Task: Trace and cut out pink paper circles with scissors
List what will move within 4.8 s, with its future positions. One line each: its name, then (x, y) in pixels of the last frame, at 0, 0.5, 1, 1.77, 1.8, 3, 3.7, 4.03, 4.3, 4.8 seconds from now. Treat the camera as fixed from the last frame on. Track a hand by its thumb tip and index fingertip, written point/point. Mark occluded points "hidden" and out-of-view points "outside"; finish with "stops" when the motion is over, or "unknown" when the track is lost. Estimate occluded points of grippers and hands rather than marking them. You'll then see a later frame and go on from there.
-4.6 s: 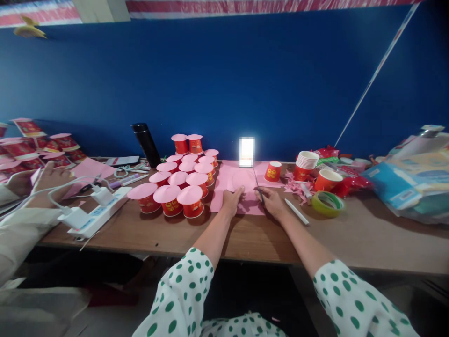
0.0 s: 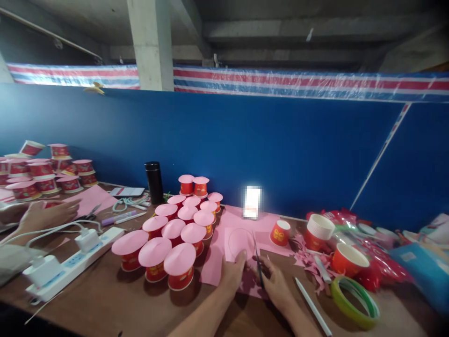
black-handled scissors: (259, 264) (261, 263) (257, 252) stops
pink paper piece with traced circle: (240, 243) (243, 243) (241, 233) stops
left hand: (244, 249)/(245, 260) (250, 249)/(251, 257) (247, 238)/(249, 247) (247, 242)/(250, 256) (247, 242)/(250, 256) (247, 243)/(249, 252) stops
right hand: (255, 266)/(252, 255) (256, 265)/(253, 254) (252, 254)/(250, 245) (252, 253)/(250, 245) (252, 254)/(250, 245) (254, 254)/(251, 247) (256, 253)/(254, 249) (254, 254)/(252, 249) stops

